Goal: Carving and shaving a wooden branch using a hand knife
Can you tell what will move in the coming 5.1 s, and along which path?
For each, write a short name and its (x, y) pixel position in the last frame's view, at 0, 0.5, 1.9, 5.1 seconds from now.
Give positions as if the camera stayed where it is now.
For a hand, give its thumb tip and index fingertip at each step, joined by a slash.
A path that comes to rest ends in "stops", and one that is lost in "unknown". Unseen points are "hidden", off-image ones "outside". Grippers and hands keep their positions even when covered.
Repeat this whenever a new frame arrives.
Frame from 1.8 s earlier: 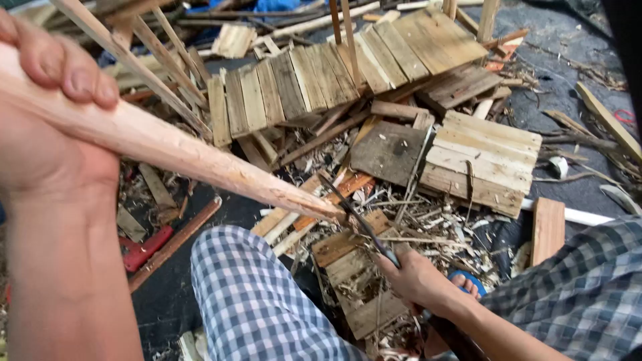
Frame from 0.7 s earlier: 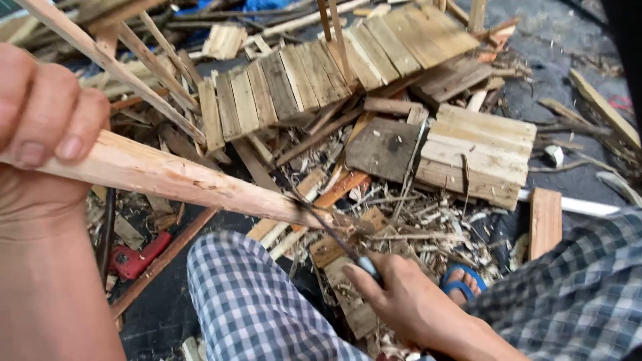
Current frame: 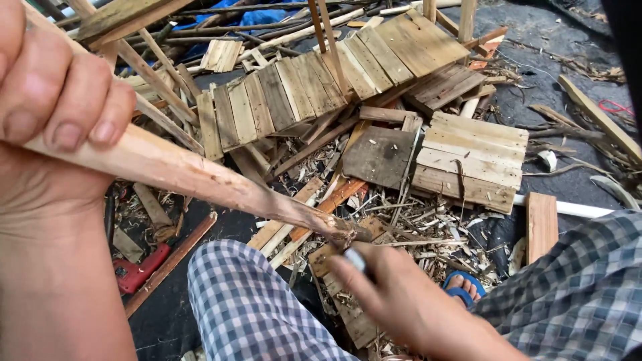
curved knife with long dark handle: (355, 261) (354, 274) (380, 275) (351, 244)
left hand: outside outside outside/(12, 88) unknown
right hand: (332, 270)/(347, 294) (330, 284)/(333, 288) (363, 279)/(387, 303) (338, 266)/(346, 276)

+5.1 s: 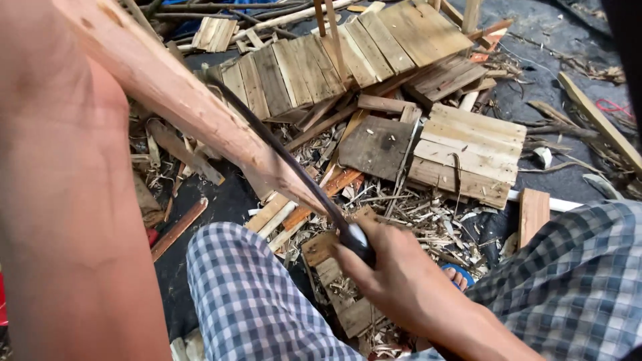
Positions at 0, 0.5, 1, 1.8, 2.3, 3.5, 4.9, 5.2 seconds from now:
peeled wooden branch: hidden hidden hidden (172, 112) (163, 117) (151, 139) (154, 124) (153, 138)
curved knife with long dark handle: (354, 238) (376, 248) (346, 239) (375, 248) (370, 246) (370, 244) (370, 244) (371, 253)
right hand: (341, 258)/(349, 269) (362, 263)/(374, 275) (329, 257)/(336, 265) (366, 256)/(372, 275) (360, 257)/(371, 274) (363, 253)/(370, 269) (366, 253)/(372, 267) (365, 260)/(373, 276)

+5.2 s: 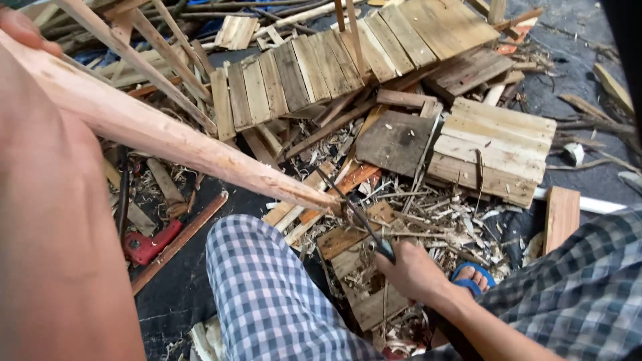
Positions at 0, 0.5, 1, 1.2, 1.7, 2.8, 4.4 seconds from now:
peeled wooden branch: (166, 137) (175, 133) (178, 129) (179, 136) (175, 132) (173, 137) (154, 153)
curved knife with long dark handle: (385, 249) (380, 245) (364, 235) (380, 249) (376, 245) (361, 242) (371, 250)
left hand: outside/(28, 50) (10, 33)/(47, 47) (21, 10)/(31, 30) (19, 3)/(38, 36) (24, 14)/(44, 34) (17, 34)/(26, 44) (3, 81)/(27, 84)
right hand: (380, 256)/(387, 272) (375, 254)/(381, 266) (359, 246)/(365, 258) (376, 256)/(382, 270) (367, 254)/(375, 268) (353, 254)/(361, 270) (364, 263)/(372, 277)

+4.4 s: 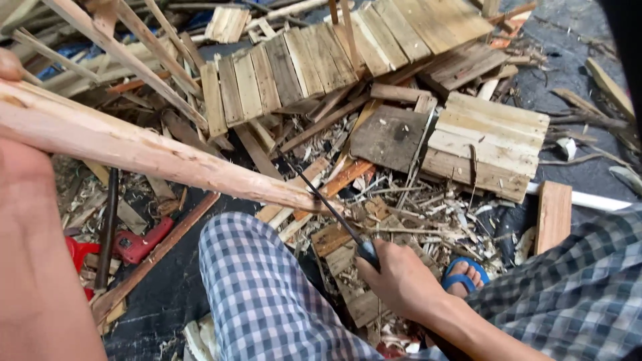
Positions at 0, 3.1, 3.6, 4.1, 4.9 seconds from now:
peeled wooden branch: (145, 152) hidden hidden (154, 138) (165, 138)
curved knife with long dark handle: (367, 250) (351, 219) (344, 232) (328, 242) (382, 245)
right hand: (360, 264)/(368, 277) (329, 231)/(339, 255) (325, 246)/(337, 266) (310, 256)/(327, 274) (367, 254)/(382, 275)

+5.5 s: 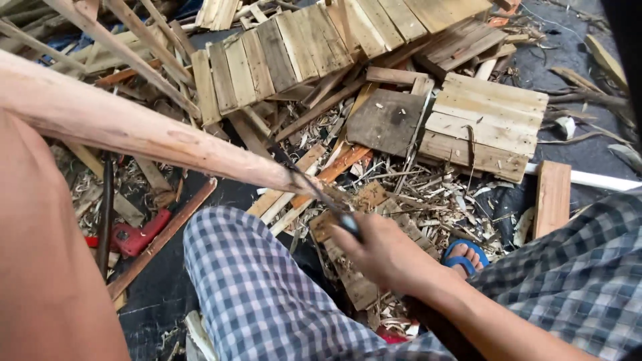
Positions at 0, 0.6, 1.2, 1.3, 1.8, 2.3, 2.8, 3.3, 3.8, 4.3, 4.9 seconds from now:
peeled wooden branch: (150, 133) (132, 127) (195, 104) (218, 106) (222, 103) (207, 123) (204, 124) (201, 141) (208, 133) (201, 138) (203, 147)
curved knife with long dark handle: (349, 224) (327, 215) (384, 229) (390, 227) (417, 226) (408, 232) (417, 237) (352, 226) (358, 220) (337, 220) (379, 241)
left hand: (61, 125)/(44, 86) outside outside outside outside (123, 36)/(108, 36) (100, 40)/(85, 53) (70, 64)/(115, 87) (85, 66)/(119, 77) (66, 68)/(109, 82) (70, 73)/(111, 91)
right hand: (333, 232)/(348, 256) (305, 229)/(329, 250) (363, 232)/(379, 251) (371, 231)/(383, 246) (398, 208)/(399, 227) (388, 214)/(389, 234) (401, 210)/(391, 233) (332, 235)/(351, 259) (345, 222)/(363, 250) (325, 226)/(332, 251) (364, 240)/(372, 267)

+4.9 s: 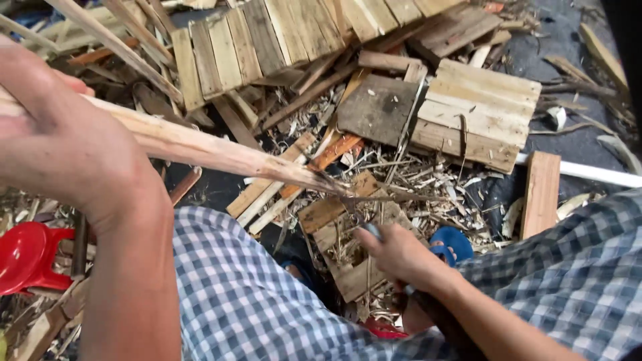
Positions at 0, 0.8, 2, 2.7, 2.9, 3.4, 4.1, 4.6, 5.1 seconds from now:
peeled wooden branch: (176, 141) (183, 137) (200, 100) (196, 107) (183, 119) (191, 111) (191, 125) (189, 115) (184, 114)
curved knife with long dark handle: (372, 233) (349, 225) (428, 240) (386, 218) (386, 228) (384, 229) (370, 231) (362, 229) (361, 238)
left hand: (0, 59)/(59, 80) (19, 67)/(63, 81) outside/(96, 14) (34, 7)/(81, 28) (23, 36)/(51, 55) (23, 15)/(81, 35) (28, 41)/(65, 58) (24, 34)/(68, 44) (24, 24)/(70, 43)
right hand: (356, 232)/(366, 260) (334, 233)/(352, 260) (410, 231)/(397, 243) (373, 230)/(381, 243) (374, 239)/(381, 248) (377, 253)/(388, 263) (369, 256)/(377, 266) (365, 257)/(372, 268) (360, 264)/(372, 276)

